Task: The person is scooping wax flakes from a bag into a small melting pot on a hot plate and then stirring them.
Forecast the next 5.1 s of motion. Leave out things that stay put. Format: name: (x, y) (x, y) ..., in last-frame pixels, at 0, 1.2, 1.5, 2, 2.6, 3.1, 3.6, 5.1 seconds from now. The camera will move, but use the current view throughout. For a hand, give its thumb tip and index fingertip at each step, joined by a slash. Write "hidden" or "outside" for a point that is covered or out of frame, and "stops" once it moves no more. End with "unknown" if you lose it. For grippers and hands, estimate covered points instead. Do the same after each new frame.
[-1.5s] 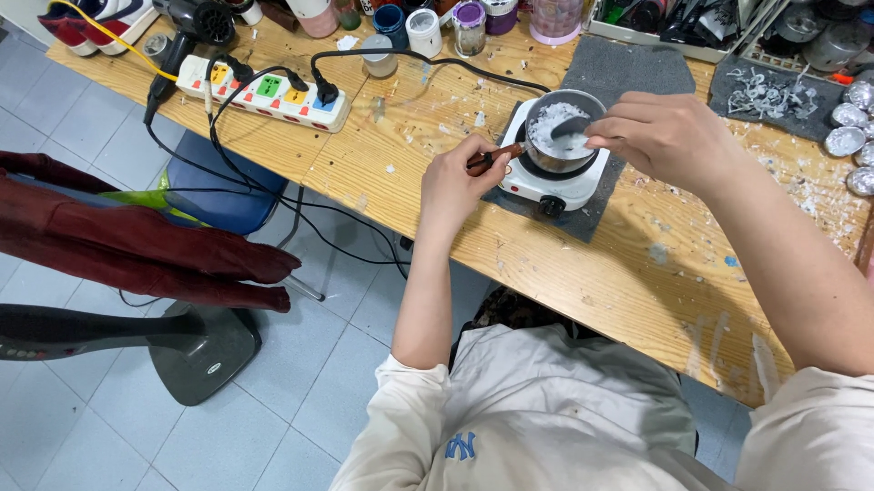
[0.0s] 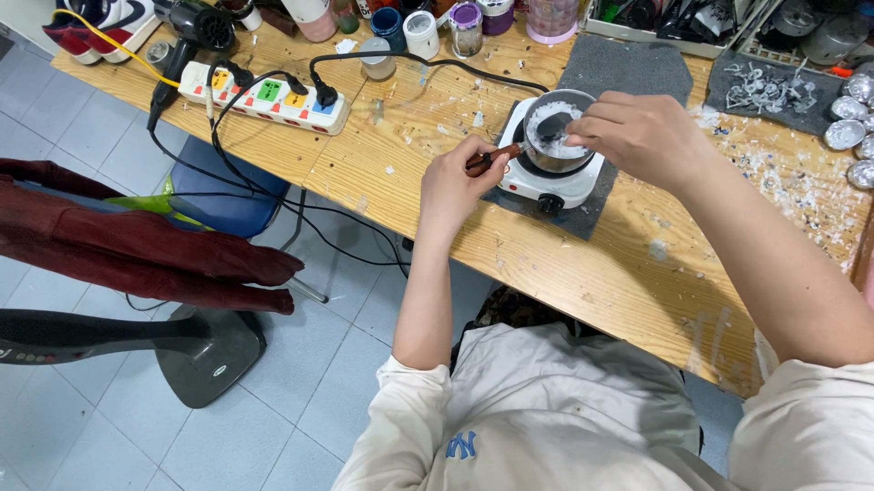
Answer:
metal spoon: (565, 124) (598, 134) (557, 149) (590, 125) (572, 129) (584, 137) (580, 131) (591, 142)
right hand: (569, 148)/(574, 135) (609, 130)/(615, 130) (562, 165)/(562, 154) (592, 132)/(595, 123) (586, 147)/(586, 139) (595, 155)/(597, 148) (593, 162)/(593, 150) (599, 147)/(599, 142)

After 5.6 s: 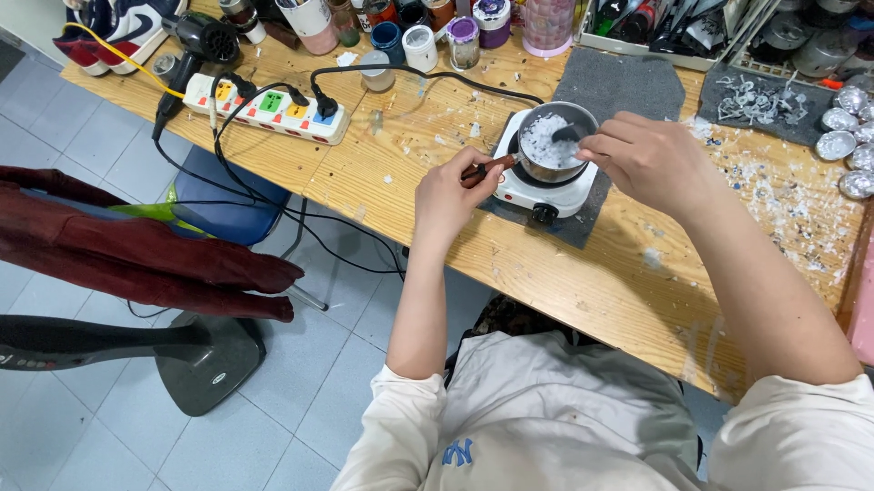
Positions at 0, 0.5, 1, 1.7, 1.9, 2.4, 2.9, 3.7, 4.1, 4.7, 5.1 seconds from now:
metal spoon: (576, 135) (558, 151) (577, 124) (601, 128) (601, 120) (576, 126) (566, 150) (601, 130) (595, 122) (572, 126) (588, 149)
right hand: (582, 157)/(585, 147) (572, 171)/(566, 162) (580, 148)/(582, 136) (628, 95)/(605, 126) (631, 93)/(613, 116) (587, 159)/(580, 146) (583, 173)/(576, 163) (630, 97)/(612, 128) (602, 127)/(606, 131) (582, 159)/(583, 145) (605, 161)/(604, 154)

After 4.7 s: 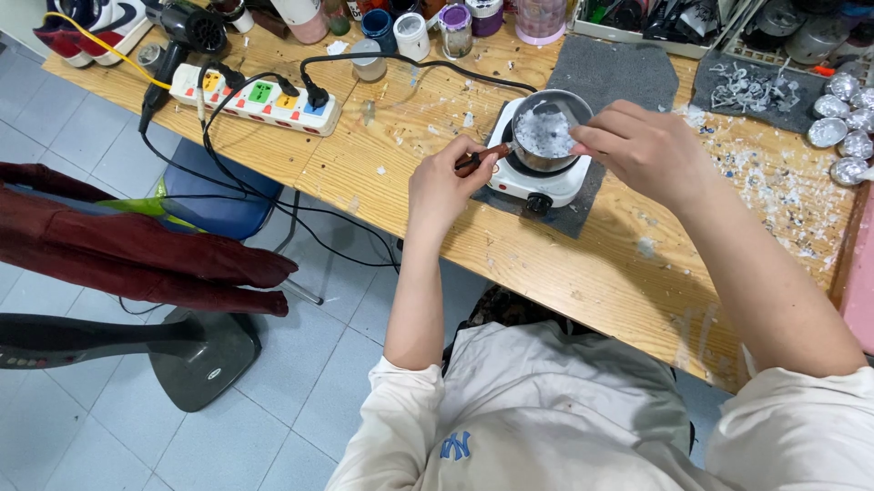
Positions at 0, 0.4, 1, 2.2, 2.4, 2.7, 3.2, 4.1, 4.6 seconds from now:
metal spoon: (565, 117) (582, 141) (572, 126) (559, 129) (571, 113) (574, 136) (568, 120) (603, 110) (593, 139)
right hand: (576, 151)/(577, 136) (599, 153)/(598, 145) (591, 151)/(591, 141) (580, 136)/(578, 136) (580, 143)/(583, 131) (580, 140)/(591, 141) (576, 139)/(581, 135) (627, 102)/(618, 113) (604, 117)/(595, 142)

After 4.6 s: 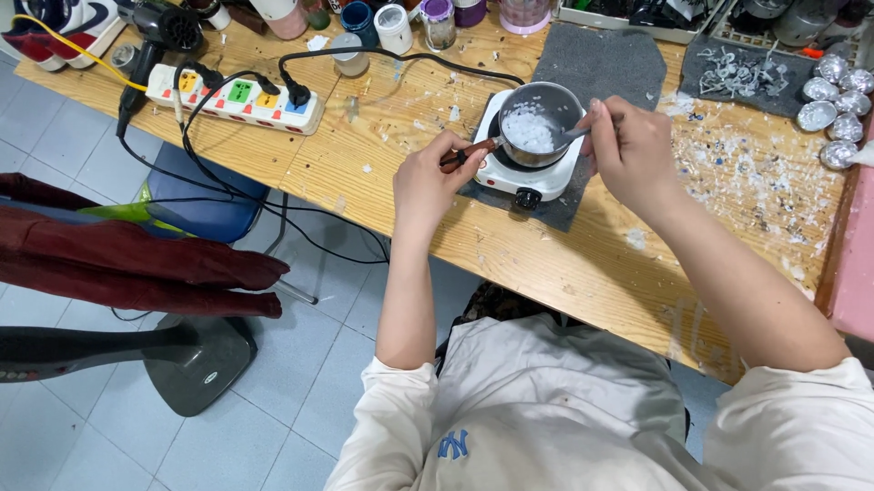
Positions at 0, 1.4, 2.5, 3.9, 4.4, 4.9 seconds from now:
metal spoon: (579, 130) (549, 141) (555, 115) (533, 129) (536, 110) (573, 102)
right hand: (588, 107)/(581, 133) (573, 170)/(563, 155) (561, 151)/(562, 132) (548, 155)/(544, 143) (543, 134)/(548, 124) (578, 113)/(588, 114)

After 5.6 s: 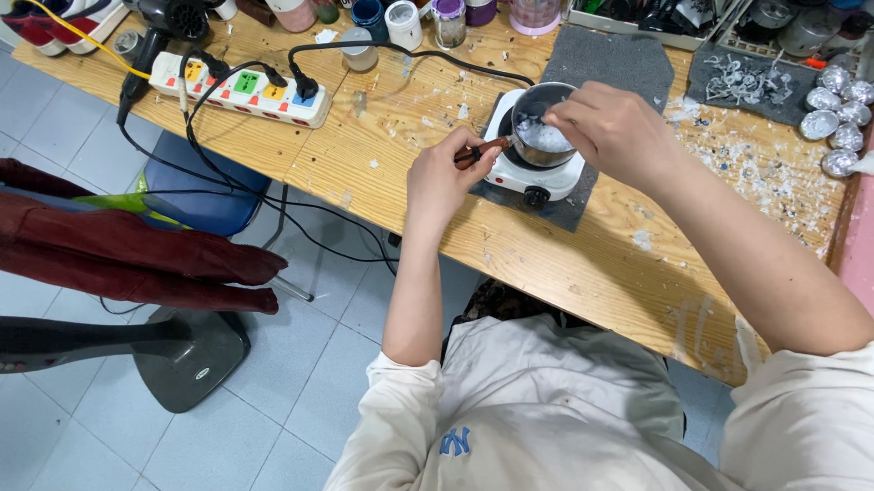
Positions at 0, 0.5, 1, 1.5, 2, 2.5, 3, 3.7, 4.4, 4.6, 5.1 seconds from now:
metal spoon: (545, 116) (575, 116) (577, 125) (583, 112) (560, 131) (574, 121) (562, 103) (561, 102) (611, 113) (573, 115) (591, 92)
left hand: (499, 154)/(478, 155) (499, 155)/(478, 157) (500, 153)/(479, 155) (501, 155)/(478, 155) (500, 153)/(479, 154) (499, 153)/(476, 155) (489, 143)/(472, 142) (479, 128)/(474, 117) (474, 128)/(470, 116) (474, 132)/(471, 117) (474, 136)/(472, 121)
right hand: (549, 124)/(556, 120) (588, 134)/(586, 121) (592, 80)/(587, 119) (594, 108)/(604, 114) (578, 160)/(576, 148) (575, 127)/(595, 133) (571, 53)/(573, 95) (592, 46)/(577, 87) (657, 49)/(637, 92) (600, 69)/(590, 103) (631, 45)/(618, 75)

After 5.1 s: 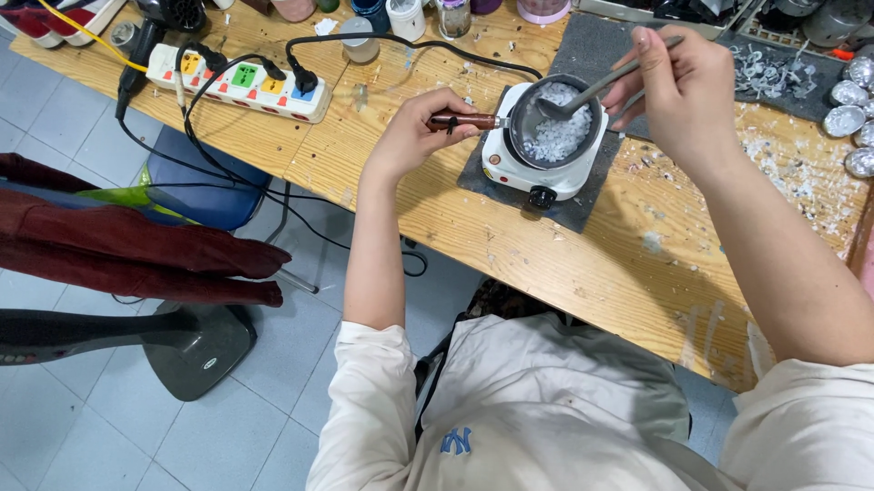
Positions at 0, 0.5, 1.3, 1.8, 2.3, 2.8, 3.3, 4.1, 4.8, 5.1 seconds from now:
small steel pot with wooden handle: (554, 123) (550, 116) (546, 109) (544, 106) (543, 109) (544, 105) (541, 106) (543, 103) stops
metal spoon: (598, 86) (607, 95) (561, 106) (565, 102) (573, 94) (569, 89) (563, 104) (550, 117) (579, 105) (581, 93)
left hand: (476, 131)/(474, 116) (477, 127)/(471, 116) (479, 129)/(468, 129) (478, 130)/(465, 131) (478, 130)/(465, 129) (480, 128)/(467, 127) (479, 131)/(464, 131) (481, 130)/(466, 129) (483, 130)/(466, 131) (484, 127)/(470, 124)
right hand: (641, 36)/(626, 67) (635, 70)/(636, 87) (594, 134)/(569, 123) (617, 130)/(576, 119) (621, 125)/(580, 110) (605, 122)/(577, 109) (584, 126)/(577, 117) (580, 147)/(563, 132) (585, 129)/(588, 117) (587, 124)/(591, 110)

